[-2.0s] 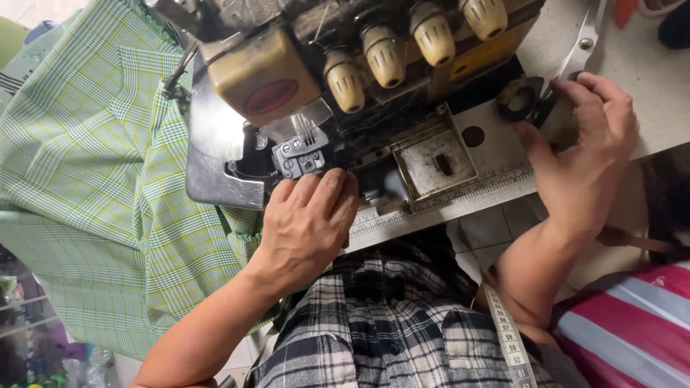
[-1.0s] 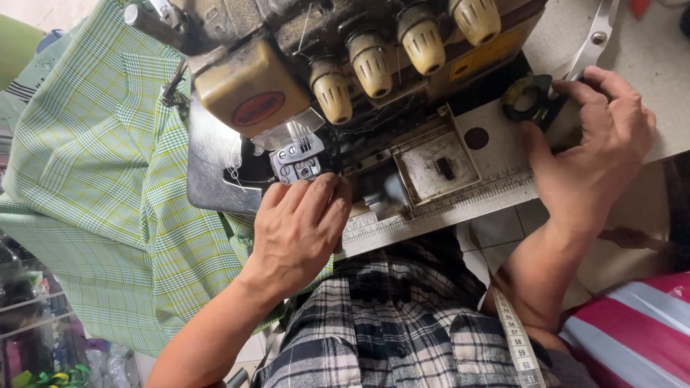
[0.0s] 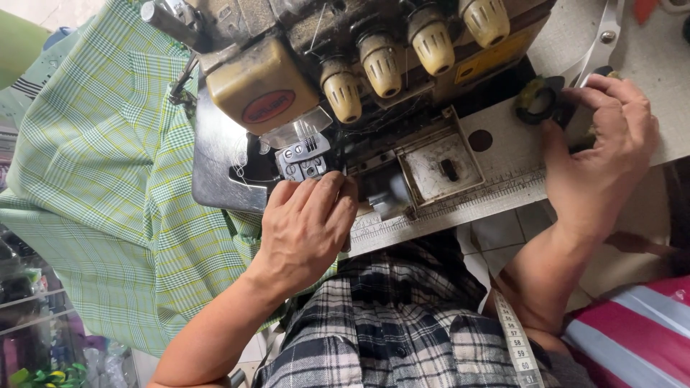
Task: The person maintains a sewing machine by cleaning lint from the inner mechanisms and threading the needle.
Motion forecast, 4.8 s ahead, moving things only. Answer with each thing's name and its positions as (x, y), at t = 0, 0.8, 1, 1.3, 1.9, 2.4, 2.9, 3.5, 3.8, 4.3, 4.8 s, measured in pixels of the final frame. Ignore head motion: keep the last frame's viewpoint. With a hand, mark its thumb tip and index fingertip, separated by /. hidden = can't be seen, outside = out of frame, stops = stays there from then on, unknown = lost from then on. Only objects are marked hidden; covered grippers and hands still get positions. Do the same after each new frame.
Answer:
metal tweezers: hidden (344, 189) (342, 193) (346, 184) (340, 196) (329, 224) (305, 204) (296, 245) (320, 246) (317, 243) (308, 251)
left hand: (342, 193)/(342, 202) (345, 197)/(340, 214) (348, 204)/(346, 213) (351, 203)/(350, 209) (350, 181)/(352, 181) (336, 182)/(342, 187) (328, 181)/(337, 182) (307, 235)/(316, 234) (327, 241)/(334, 234) (326, 241)/(328, 236) (318, 243)/(321, 238)
right hand: (549, 126)/(567, 94) (549, 120)/(566, 97) (550, 121)/(566, 95) (550, 120)/(567, 95) (548, 122)/(566, 96) (552, 121)/(566, 95) (547, 119)/(567, 95) (390, 157)/(379, 140) (375, 142)/(338, 139) (353, 135)/(338, 134) (362, 169)/(361, 165)

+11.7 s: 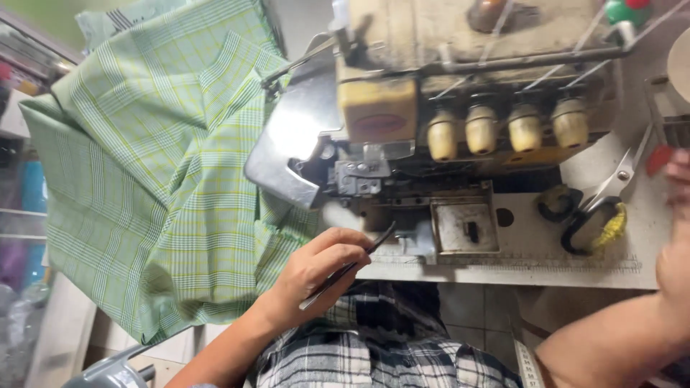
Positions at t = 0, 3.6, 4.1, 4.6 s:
metal tweezers: (347, 266) (235, 198) (192, 179) (308, 163)
left hand: (356, 264)/(366, 263) (242, 195)/(249, 187) (198, 174)/(217, 167) (313, 161)/(301, 161)

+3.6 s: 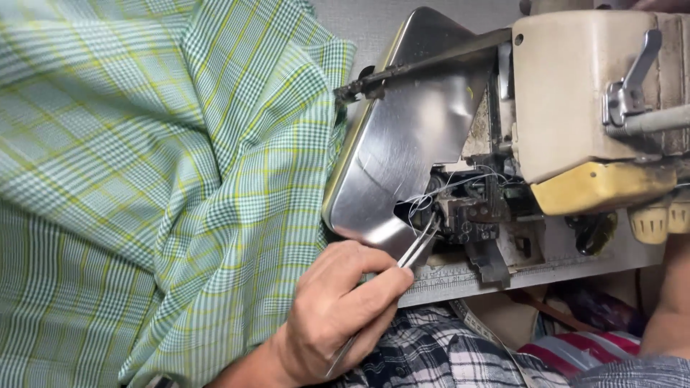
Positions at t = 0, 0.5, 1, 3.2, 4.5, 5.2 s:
metal tweezers: (386, 289) (358, 289) (431, 216) (464, 322) (587, 326) (574, 274)
cream sewing machine handwheel: hidden hidden hidden hidden (652, 120) (613, 115)
left hand: (401, 286)/(407, 273) (384, 288)/(394, 266) (429, 210)/(427, 216) (472, 319)/(478, 303) (590, 331)/(586, 318) (579, 277)/(571, 278)

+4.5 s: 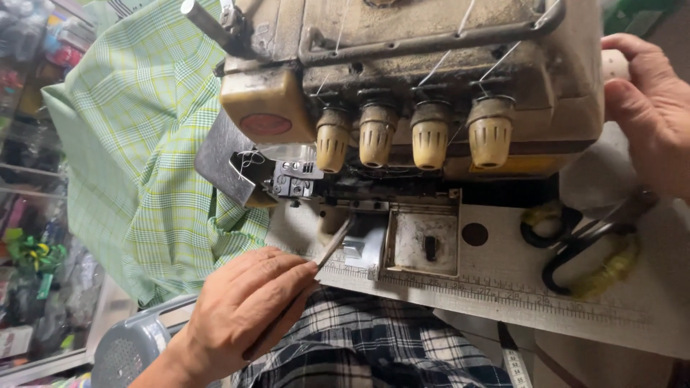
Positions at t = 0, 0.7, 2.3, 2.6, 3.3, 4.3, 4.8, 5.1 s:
metal tweezers: (307, 278) (346, 235) (268, 227) (238, 213) (227, 198) (240, 202) (231, 192) (220, 183)
white sewing thread: hidden hidden hidden hidden (282, 176) (314, 157) (304, 149) (293, 157)
cream sewing machine handwheel: (613, 71) (604, 82) hidden (602, 91) hidden hidden hidden hidden
left hand: (312, 287)/(314, 272) (355, 242)/(345, 240) (300, 198)/(295, 203) (280, 195)/(271, 199) (251, 191)/(244, 200) (243, 210)/(242, 201) (232, 198)/(238, 193) (226, 174)/(226, 172)
right hand: (611, 88)/(593, 44) (577, 115)/(592, 50) unknown

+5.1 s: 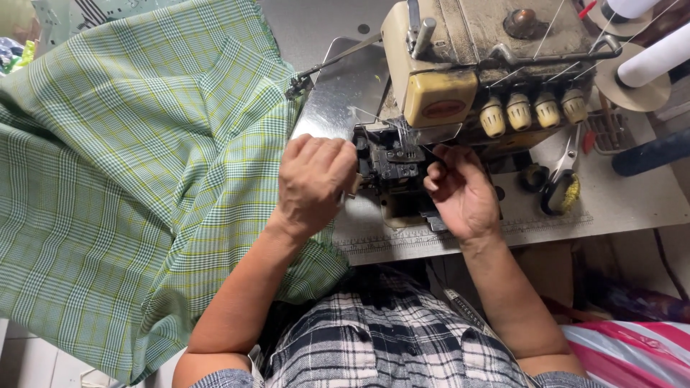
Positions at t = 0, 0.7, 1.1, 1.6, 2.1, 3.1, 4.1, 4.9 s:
metal tweezers: (347, 162) (284, 142) (230, 136) (95, 148) (117, 134) (175, 97) (384, 211) (401, 218)
white sewing thread: (404, 135) (425, 151) (468, 172) (485, 187) (463, 200) (435, 198) (446, 205) (405, 169)
left hand: (356, 152)/(354, 151) (278, 120)/(281, 128) (235, 124)/(237, 128) (109, 138)/(114, 136) unknown
right hand: (460, 156)/(453, 160) (490, 199)/(480, 197) (590, 227)/(573, 231) (600, 220)/(583, 222) (538, 224)/(524, 221) (479, 202)/(466, 202) (494, 207)/(478, 207) (517, 204)/(505, 211)

